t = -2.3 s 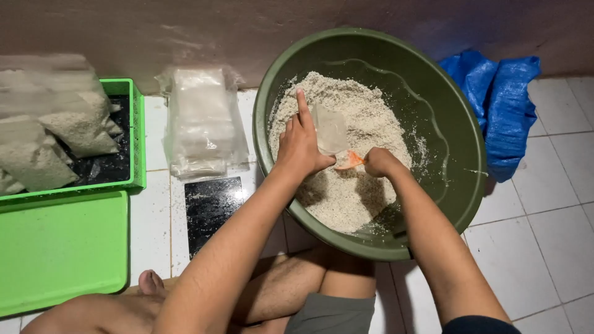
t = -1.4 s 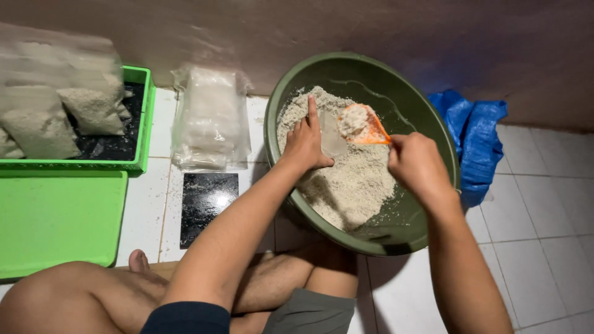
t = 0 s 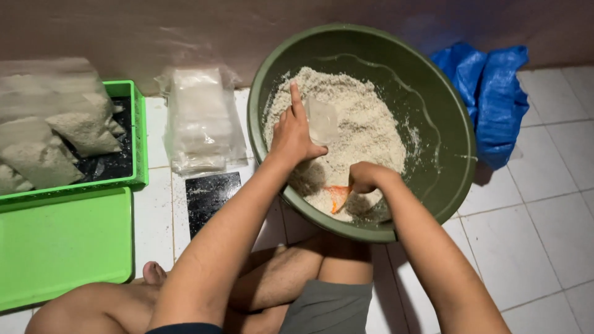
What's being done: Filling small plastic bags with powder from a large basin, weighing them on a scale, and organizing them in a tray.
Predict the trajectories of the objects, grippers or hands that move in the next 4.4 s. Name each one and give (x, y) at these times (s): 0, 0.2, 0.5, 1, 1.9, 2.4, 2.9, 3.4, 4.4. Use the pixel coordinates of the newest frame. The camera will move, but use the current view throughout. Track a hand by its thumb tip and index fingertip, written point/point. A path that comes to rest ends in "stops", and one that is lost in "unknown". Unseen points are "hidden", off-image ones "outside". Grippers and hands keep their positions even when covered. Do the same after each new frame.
orange plastic scoop: (337, 196) (339, 196) (343, 179) (343, 173) (376, 107) (347, 113) (383, 104) (360, 201) (350, 174)
right hand: (359, 190)/(356, 190) (363, 189)/(360, 191) (369, 178)/(367, 182) (370, 177)/(368, 178) (411, 135)/(405, 126) (381, 138)/(378, 123) (416, 131)/(415, 124) (374, 193)/(374, 189) (372, 178)/(369, 177)

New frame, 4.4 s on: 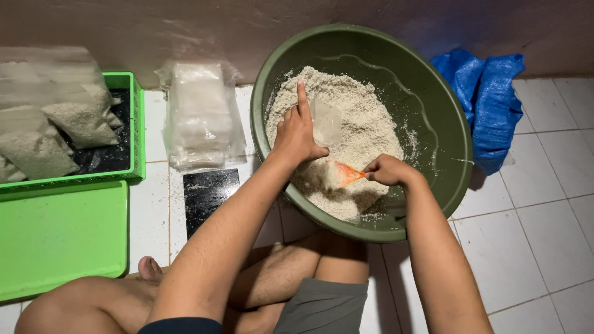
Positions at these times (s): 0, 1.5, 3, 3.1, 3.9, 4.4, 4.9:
orange plastic scoop: (345, 174) (358, 100) (348, 184) (348, 186) (366, 153) (359, 116) (349, 117)
right hand: (367, 178)/(364, 178) (397, 129)/(394, 118) (367, 180)/(371, 178) (368, 182)/(371, 181) (396, 164)/(390, 161) (394, 138)/(389, 128) (389, 136)/(384, 126)

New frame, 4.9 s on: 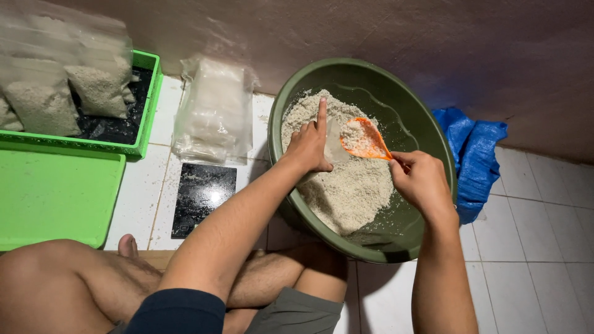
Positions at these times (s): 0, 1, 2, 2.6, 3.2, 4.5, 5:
orange plastic scoop: (365, 140) (353, 139) (339, 213) stops
small clear zip bag of powder: (336, 143) (336, 146) (337, 140) (342, 152) (356, 163) (190, 202) (200, 198)
left hand: (329, 165)/(320, 100) (329, 164)/(321, 100) (328, 163)/(321, 99) (319, 147)/(295, 84) (171, 185)/(173, 157) (165, 205)/(171, 197) (149, 209)/(144, 191)
right hand: (394, 165)/(390, 157) (379, 165)/(375, 159) (360, 162)/(369, 141) (362, 156)/(374, 138) (407, 186)/(418, 147) (218, 198)/(221, 188) (235, 213)/(243, 192)

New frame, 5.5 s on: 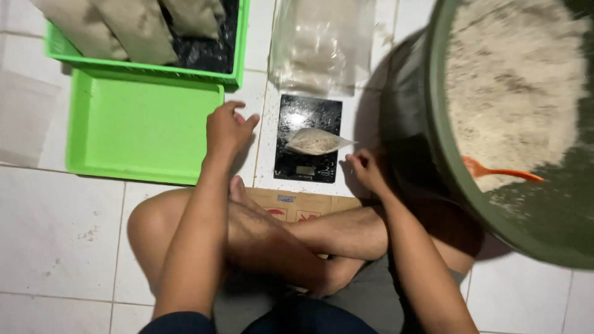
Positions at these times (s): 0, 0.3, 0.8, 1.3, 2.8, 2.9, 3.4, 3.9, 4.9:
left hand: (257, 120)/(246, 108) (264, 116)/(252, 100) (261, 115)/(250, 95) (263, 114)/(251, 93) (296, 129)/(302, 114) (297, 127)/(302, 117) (297, 125)/(297, 118) (300, 122)/(302, 115) (315, 127)/(301, 97)
right hand: (349, 157)/(353, 160) (353, 155)/(349, 146) (357, 157)/(351, 142) (356, 183)/(355, 166) (343, 139)/(348, 108) (341, 140)/(349, 107) (342, 135)/(351, 103) (343, 136)/(350, 105) (328, 138)/(324, 93)

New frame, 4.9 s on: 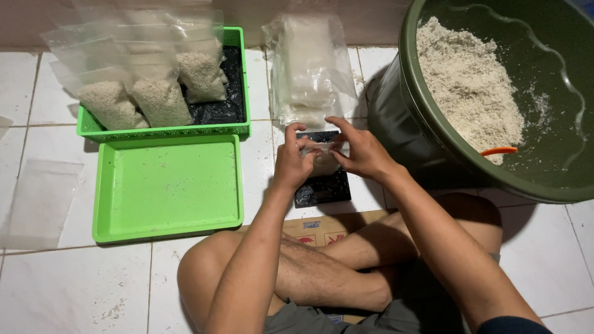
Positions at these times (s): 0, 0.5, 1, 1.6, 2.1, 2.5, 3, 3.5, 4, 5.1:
small clear zip bag of powder: (322, 158) (322, 159) (322, 161) (326, 159) (328, 158) (329, 158) (333, 159) (329, 161) (326, 162) (207, 76)
left hand: (321, 152)/(306, 130) (323, 155)/(314, 130) (320, 157)/(313, 124) (324, 157)/(318, 126) (324, 156)/(315, 130) (326, 155)/(316, 128) (325, 159)/(319, 125) (319, 161)/(316, 129) (303, 162)/(313, 148) (184, 83)/(167, 71)
right hand: (336, 155)/(326, 120) (334, 156)/(326, 124) (332, 157)/(323, 127) (342, 155)/(335, 128) (350, 156)/(349, 133) (354, 157)/(354, 132) (348, 158)/(340, 126) (342, 161)/(332, 134) (352, 189)/(363, 164) (334, 199)/(333, 175)

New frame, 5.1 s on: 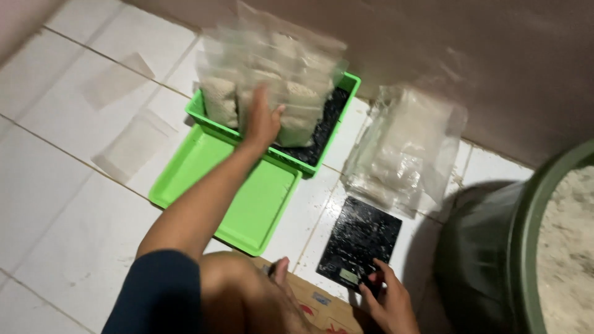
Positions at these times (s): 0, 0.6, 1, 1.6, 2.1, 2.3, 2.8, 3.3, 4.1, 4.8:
empty clear plastic bag: hidden hidden hidden hidden (389, 174) (393, 186) (384, 277) (354, 275) (351, 269) (348, 260)
left hand: (279, 112)/(270, 98) (309, 137)/(283, 124) (377, 228)/(387, 207) (400, 198)/(386, 182) (393, 213)/(389, 187) (375, 231)/(384, 205) (370, 296)/(376, 271) (352, 300)/(326, 241) (315, 258)/(306, 238) (318, 248)/(314, 241)
right hand: (364, 293)/(377, 265) (362, 294)/(372, 264) (358, 301)/(367, 267) (357, 301)/(367, 265) (358, 300)/(368, 263) (364, 292)/(379, 261) (401, 288)/(410, 271) (382, 300)/(388, 286) (380, 304)/(400, 284) (388, 274)/(391, 264)

